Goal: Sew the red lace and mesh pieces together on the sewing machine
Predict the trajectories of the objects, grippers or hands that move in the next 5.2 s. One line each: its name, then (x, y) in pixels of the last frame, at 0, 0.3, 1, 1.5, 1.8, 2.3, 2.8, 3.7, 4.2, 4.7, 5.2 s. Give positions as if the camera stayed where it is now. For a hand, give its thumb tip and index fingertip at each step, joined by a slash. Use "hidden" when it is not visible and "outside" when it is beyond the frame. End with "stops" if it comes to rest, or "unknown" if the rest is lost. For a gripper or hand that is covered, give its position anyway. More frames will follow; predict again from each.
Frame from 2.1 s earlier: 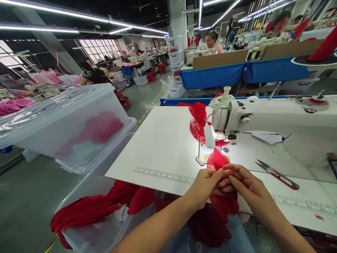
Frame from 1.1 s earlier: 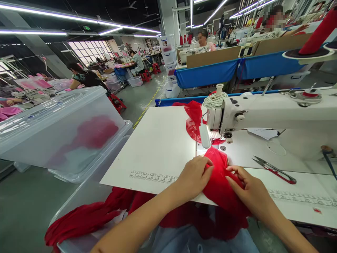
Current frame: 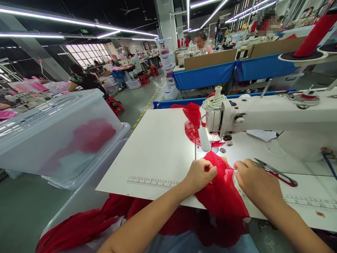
red lace and mesh piece: (222, 186) (218, 188) (220, 181) (220, 181) (221, 180) (223, 178) (222, 178) (222, 176) stops
left hand: (215, 170)/(210, 175) (211, 175)/(206, 173) (208, 162)/(206, 165) (205, 160)/(212, 161) (205, 160)/(211, 158) (207, 161)/(210, 157) (208, 161)/(210, 157) (214, 168)/(205, 169) (211, 162)/(209, 158) (216, 174)/(211, 157) (219, 180)/(212, 157)
right hand: (236, 169)/(231, 172) (217, 164)/(208, 160) (222, 164)/(209, 156) (223, 163)/(211, 156) (224, 161)/(212, 154) (224, 158)/(213, 153) (223, 157)/(213, 153) (215, 164)/(212, 151) (224, 165)/(214, 162) stops

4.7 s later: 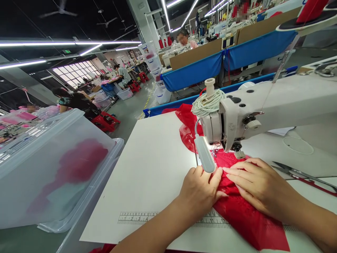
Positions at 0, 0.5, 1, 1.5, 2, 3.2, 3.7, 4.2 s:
red lace and mesh piece: (238, 199) (237, 198) (239, 196) (240, 196) (240, 197) (238, 190) (238, 191) (238, 194)
left hand: (230, 195)/(219, 169) (237, 206)/(220, 169) (232, 200)/(218, 165) (232, 203)/(217, 169) (235, 200)/(219, 171) (223, 182)/(213, 166) (189, 143)/(191, 136) (217, 195)/(214, 200)
right hand: (239, 182)/(226, 179) (239, 181)/(226, 180) (236, 176)/(224, 174) (237, 172)/(223, 171) (239, 175)/(229, 180) (236, 169)/(223, 168) (235, 171)/(219, 166) (237, 177)/(228, 178)

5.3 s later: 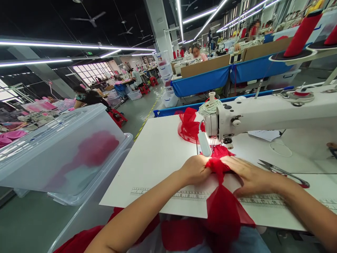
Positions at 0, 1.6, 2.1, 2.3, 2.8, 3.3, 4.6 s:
red lace and mesh piece: (220, 166) (232, 161) (222, 165) (219, 165) (223, 175) stops
left hand: (210, 165)/(207, 172) (220, 172)/(211, 163) (212, 166)/(207, 171) (210, 163)/(207, 171) (214, 166)/(209, 177) (212, 169)/(216, 166) (214, 175)/(217, 162)

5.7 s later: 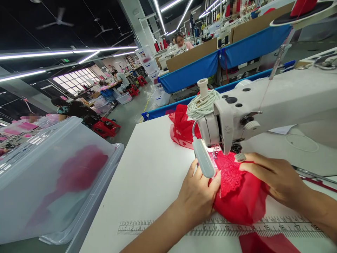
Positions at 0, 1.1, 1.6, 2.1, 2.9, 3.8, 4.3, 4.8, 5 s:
red lace and mesh piece: (237, 186) (235, 189) (235, 191) (236, 191) (235, 187) (235, 185) (229, 173) (236, 168) (236, 169)
left hand: (220, 193)/(220, 176) (221, 187)/(222, 170) (217, 188)/(223, 171) (228, 195)/(223, 170) (227, 192)/(221, 168) (226, 193)/(220, 168) (208, 171)/(214, 176) (217, 169)/(209, 170) (228, 179)/(215, 175)
right hand: (255, 166)/(241, 170) (242, 170)/(231, 175) (244, 173)/(236, 180) (245, 172)/(234, 178) (247, 170)/(229, 172) (245, 175)/(227, 173) (241, 172)/(230, 171) (240, 164)/(242, 174) (236, 170)/(241, 172)

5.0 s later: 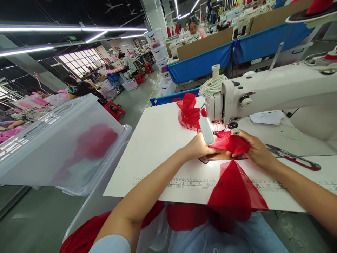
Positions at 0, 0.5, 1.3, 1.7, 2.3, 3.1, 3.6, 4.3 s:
red lace and mesh piece: (230, 143) (227, 147) (226, 155) (225, 154) (225, 154) stops
left hand: (222, 152)/(212, 148) (211, 150)/(210, 153) (213, 160)/(215, 155) (231, 180)/(218, 150) (231, 175)/(218, 148) (226, 169)/(217, 145) (225, 167)/(215, 146) (224, 171)/(215, 146)
right hand: (229, 143)/(233, 146) (229, 143)/(224, 147) (237, 149)/(226, 152) (238, 146)/(228, 151) (239, 148)/(227, 149) (239, 148)/(224, 145) (241, 154)/(221, 145) (240, 152)/(224, 149)

